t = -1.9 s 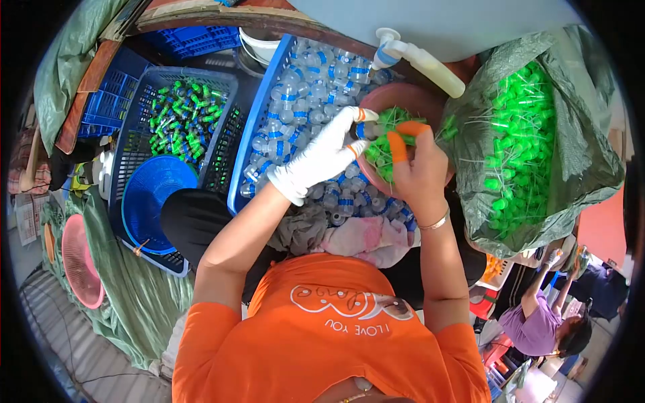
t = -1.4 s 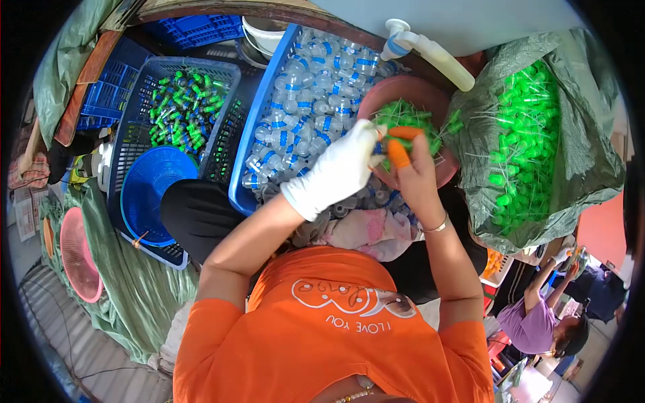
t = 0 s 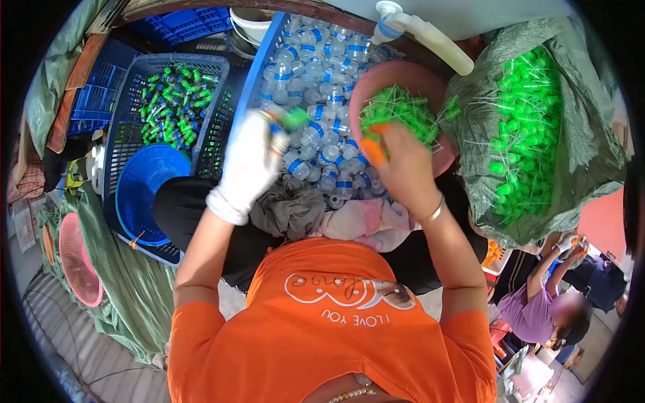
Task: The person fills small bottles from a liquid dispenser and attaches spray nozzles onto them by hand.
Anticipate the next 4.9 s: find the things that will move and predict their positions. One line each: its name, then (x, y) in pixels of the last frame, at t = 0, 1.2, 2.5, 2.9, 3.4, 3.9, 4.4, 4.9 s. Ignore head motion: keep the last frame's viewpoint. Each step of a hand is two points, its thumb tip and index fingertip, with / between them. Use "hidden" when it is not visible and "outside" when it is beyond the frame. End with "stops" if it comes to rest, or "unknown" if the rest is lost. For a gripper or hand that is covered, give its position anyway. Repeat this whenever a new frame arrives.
cream dispenser tap lever: (440, 44) (425, 49) (439, 46) stops
small clear bottle with blue band: hidden (358, 57) (363, 107) (375, 127) (361, 142) (274, 110) hidden hidden
green nozzle with tube: hidden (450, 90) (429, 117) (406, 129) (383, 141) (296, 110) hidden hidden
small clear bottle with blue band: hidden hidden hidden hidden hidden hidden (293, 81) (357, 57)
left hand: (281, 138)/(278, 115) (364, 70)/(366, 45) (364, 126)/(374, 101) (378, 141)/(385, 113) (360, 155)/(370, 131) (283, 128)/(284, 107) (286, 93)/(297, 74) (364, 70)/(362, 45)
right hand: (370, 143)/(375, 143) (438, 91)/(449, 68) (408, 120)/(421, 108) (389, 127)/(397, 120) (384, 145)/(390, 134) (373, 140)/(376, 125) (384, 119)/(378, 107) (440, 87)/(460, 70)

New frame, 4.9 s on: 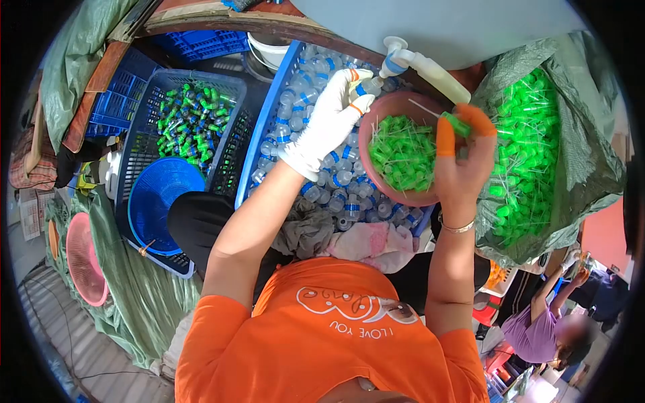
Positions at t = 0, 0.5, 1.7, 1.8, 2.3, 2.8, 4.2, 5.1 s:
small clear bottle with blue band: (367, 89) (368, 88) (383, 148) (384, 154) (375, 179) (343, 176) hidden hidden
green nozzle with tube: (455, 123) (453, 119) (412, 149) (410, 154) (396, 174) (361, 174) hidden hidden
left hand: (373, 101)/(371, 77) (376, 102)/(376, 76) (380, 162)/(388, 138) (386, 168)/(392, 143) (373, 192)/(384, 167) (341, 185)/(346, 163) (356, 100)/(368, 89) (372, 98)/(377, 77)
right hand: (440, 118)/(458, 101) (439, 119)/(448, 101) (401, 149)/(410, 140) (394, 152)/(402, 147) (396, 184)/(405, 173) (383, 188)/(388, 176) (451, 121)/(465, 98) (446, 120)/(453, 98)

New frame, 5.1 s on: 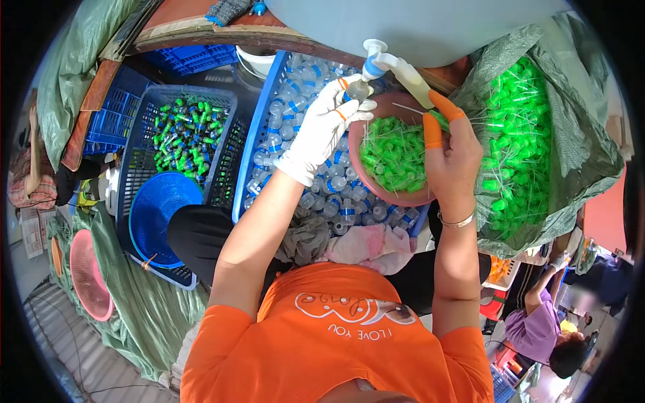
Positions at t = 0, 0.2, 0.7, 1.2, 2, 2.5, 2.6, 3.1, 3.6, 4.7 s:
small clear bottle with blue band: (356, 92) (356, 91) (352, 99) (376, 149) (369, 173) (368, 184) (373, 189) (369, 197) (341, 197) hidden
green nozzle with tube: (439, 120) (439, 119) (440, 133) (403, 149) (391, 173) (389, 187) (391, 192) (386, 196) (359, 194) hidden
left hand: (357, 102)/(360, 81) (356, 102)/(360, 80) (354, 111)/(356, 88) (381, 162)/(383, 134) (372, 183)/(376, 160) (375, 202)/(379, 181) (377, 200)/(380, 178) (370, 208)/(375, 183) (345, 203)/(347, 184) (352, 110)/(354, 80)
right hand: (431, 118)/(436, 95) (431, 118)/(436, 95) (425, 130)/(438, 106) (385, 147)/(395, 143) (382, 173)/(390, 168) (383, 196)/(388, 179) (385, 195)/(388, 183) (381, 196)/(381, 199) (353, 192)/(355, 193) (410, 135)/(425, 124)

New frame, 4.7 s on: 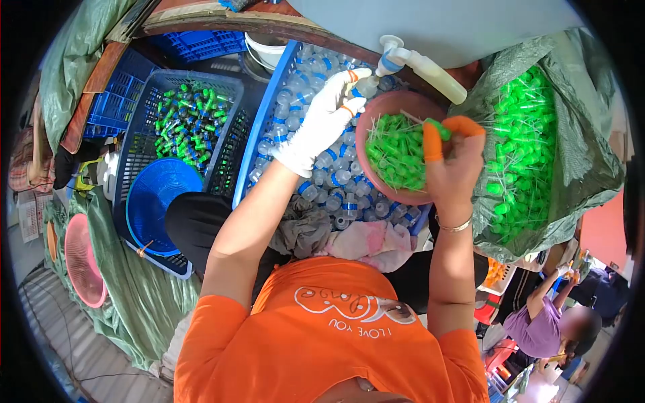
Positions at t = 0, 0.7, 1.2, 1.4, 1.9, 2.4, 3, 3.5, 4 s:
small clear bottle with blue band: (364, 89) (365, 87) (359, 93) (365, 109) (389, 153) (370, 166) (360, 195) hidden hidden
green nozzle with tube: (436, 128) (443, 115) (447, 115) (429, 128) (414, 151) (393, 165) (381, 198) hidden hidden
left hand: (363, 104)/(367, 74) (368, 101)/(370, 77) (366, 103)/(368, 79) (364, 122)/(371, 98) (386, 162)/(398, 136) (374, 180)/(384, 156) (365, 208)/(374, 183) (297, 123)/(288, 108) (344, 115)/(346, 90)
right hand: (421, 132)/(436, 123) (436, 116)/(444, 93) (436, 118)/(447, 93) (421, 130)/(435, 108) (405, 148)/(408, 141) (396, 170)/(399, 168) (373, 207)/(378, 191) (392, 152)/(391, 140) (414, 143)/(427, 129)

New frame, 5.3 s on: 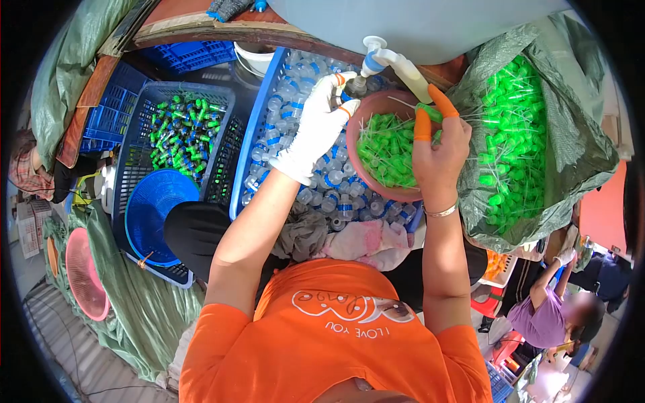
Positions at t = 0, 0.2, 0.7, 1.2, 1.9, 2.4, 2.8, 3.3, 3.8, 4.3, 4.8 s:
small clear bottle with blue band: (354, 89) (350, 93) (367, 144) (361, 158) (353, 182) (329, 183) (302, 171) hidden hidden hidden hidden
green nozzle with tube: (429, 113) (432, 118) (392, 143) (384, 159) (373, 182) (351, 183) (320, 169) hidden hidden hidden hidden
left hand: (357, 104)/(354, 77) (352, 106)/(351, 81) (372, 162)/(378, 136) (362, 168)/(370, 144) (357, 196)/(362, 171) (338, 194)/(339, 167) (307, 183)/(302, 160) (249, 157)/(235, 139) (254, 160)/(243, 149) (223, 138)/(228, 136) (229, 141)/(230, 136)
right hand: (421, 114)/(431, 89) (421, 120)/(436, 93) (384, 143)/(389, 132) (382, 160)/(385, 152) (369, 190)/(376, 172) (347, 182)/(358, 179) (338, 202)/(337, 192) (303, 263)/(305, 251) (316, 288)/(318, 278) (298, 293)/(301, 285) (294, 286)/(296, 278)

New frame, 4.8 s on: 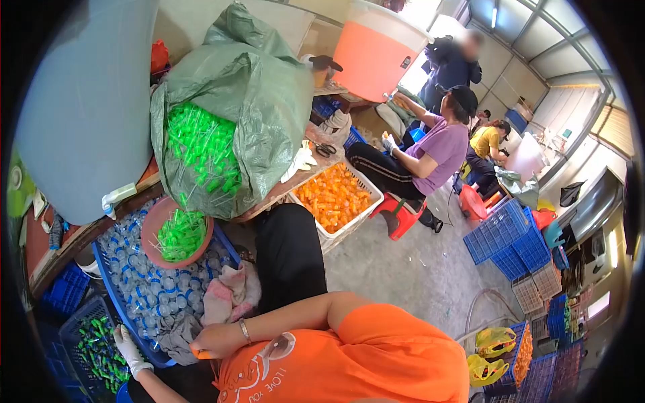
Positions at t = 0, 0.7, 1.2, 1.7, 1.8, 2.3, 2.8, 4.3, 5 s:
green nozzle with tube: hidden hidden hidden hidden hidden (151, 220) (156, 231) (139, 198) (137, 195)
left hand: (120, 325)/(120, 324) (116, 334)/(114, 331) (130, 335)/(123, 331) (133, 270)/(126, 260) (136, 264)/(131, 257) (130, 262)/(124, 259) (134, 238)/(133, 231) (128, 234)/(119, 223) (129, 235)/(120, 224)
right hand: (204, 359)/(203, 355) (201, 363)/(200, 360) (167, 303)/(161, 298) (174, 233)/(167, 230) (171, 233)/(165, 229) (152, 228)/(149, 220) (154, 239)/(152, 231) (138, 204)/(132, 193) (137, 201)/(130, 191)

